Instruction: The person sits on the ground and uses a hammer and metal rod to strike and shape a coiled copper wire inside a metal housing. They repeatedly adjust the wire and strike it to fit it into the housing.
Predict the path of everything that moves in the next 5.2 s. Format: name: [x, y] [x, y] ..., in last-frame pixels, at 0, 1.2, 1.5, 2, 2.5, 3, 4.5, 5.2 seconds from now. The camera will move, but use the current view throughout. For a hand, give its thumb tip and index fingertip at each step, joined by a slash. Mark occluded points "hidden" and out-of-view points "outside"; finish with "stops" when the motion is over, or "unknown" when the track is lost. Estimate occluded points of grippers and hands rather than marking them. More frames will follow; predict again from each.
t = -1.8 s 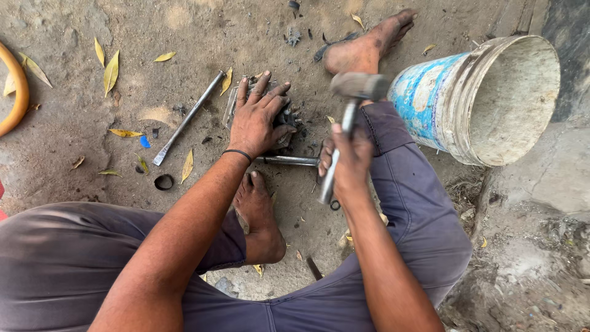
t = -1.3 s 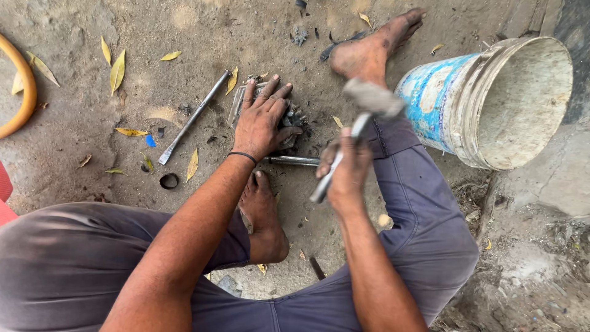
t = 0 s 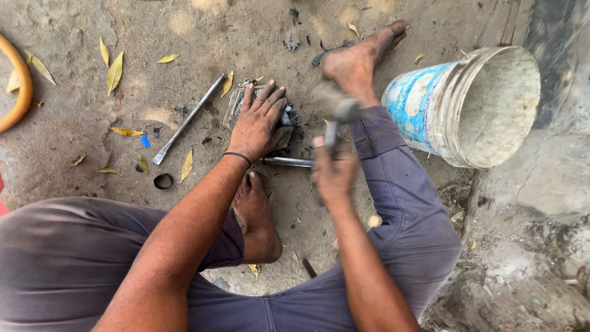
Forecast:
steel-handled hammer: [333, 124] [321, 136] [550, 191] [379, 123] [320, 139] [470, 204] [365, 148] [306, 136]
left hand: [295, 126]/[292, 88] [294, 127]/[295, 92] [295, 127]/[293, 91] [297, 127]/[294, 92] [297, 126]/[294, 91] [298, 124]/[294, 90] [296, 123]/[295, 91] [298, 125]/[304, 93]
right hand: [316, 139]/[319, 145] [302, 147]/[311, 153] outside/[577, 176] [353, 150]/[351, 165] [299, 146]/[306, 160] [391, 155]/[386, 159] [341, 149]/[326, 159] [289, 149]/[296, 158]

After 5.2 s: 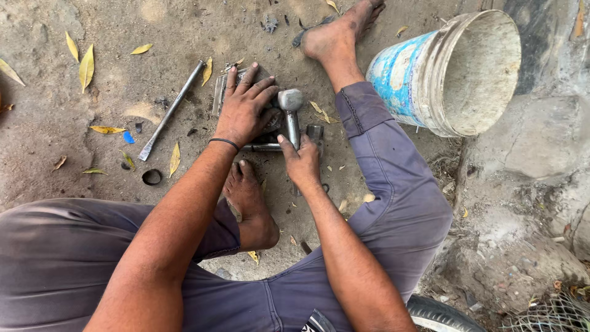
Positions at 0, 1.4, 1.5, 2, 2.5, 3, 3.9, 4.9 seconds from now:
steel-handled hammer: [292, 118] [336, 170] stops
small metal housing with wire coil: [275, 104] [298, 130] [293, 136] [280, 151] [291, 140] [296, 156] [270, 144] [262, 131]
left hand: [283, 107]/[286, 74] [299, 145]/[300, 116] [288, 141]/[290, 120] [267, 142]/[289, 136] [292, 158]/[293, 137] [311, 167]/[301, 140] [254, 112]/[272, 124] [279, 139]/[268, 130]
right hand: [276, 134]/[285, 142] [318, 129]/[314, 120] [313, 131]/[310, 122] [477, 226]/[483, 218] [313, 125]/[301, 143] [315, 139]/[294, 161] [272, 168]/[283, 167] [320, 121]/[317, 136]

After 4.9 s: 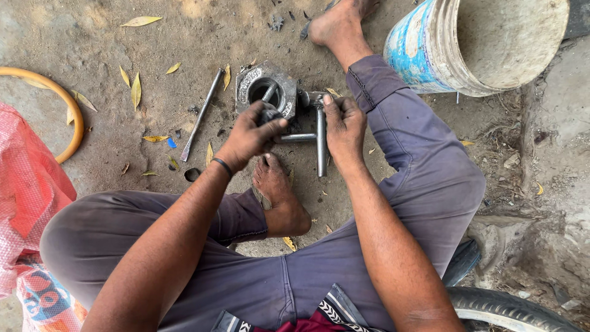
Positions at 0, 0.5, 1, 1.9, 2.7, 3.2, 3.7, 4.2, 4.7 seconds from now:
small metal housing with wire coil: [270, 117] [261, 113] [264, 120] [256, 122] [244, 130] [243, 135] stops
small dark metal piece: hidden [307, 94] [308, 104] hidden [325, 60] [450, 176] [444, 174] [437, 161] [437, 161]
left hand: [285, 122]/[277, 116] [279, 113]/[267, 108] [281, 121]/[266, 117] [273, 124]/[265, 121] [255, 123]/[249, 122] [256, 130]/[248, 129] [259, 132]/[250, 131] [257, 134]/[248, 134] [255, 135]/[248, 133]
right hand: [325, 100]/[326, 116] [299, 97]/[307, 87] [305, 113]/[317, 94] [311, 91]/[309, 91] [327, 78]/[333, 73] [446, 163]/[445, 166] [441, 165]/[450, 166] [446, 168]/[454, 167] [449, 184]/[450, 185]

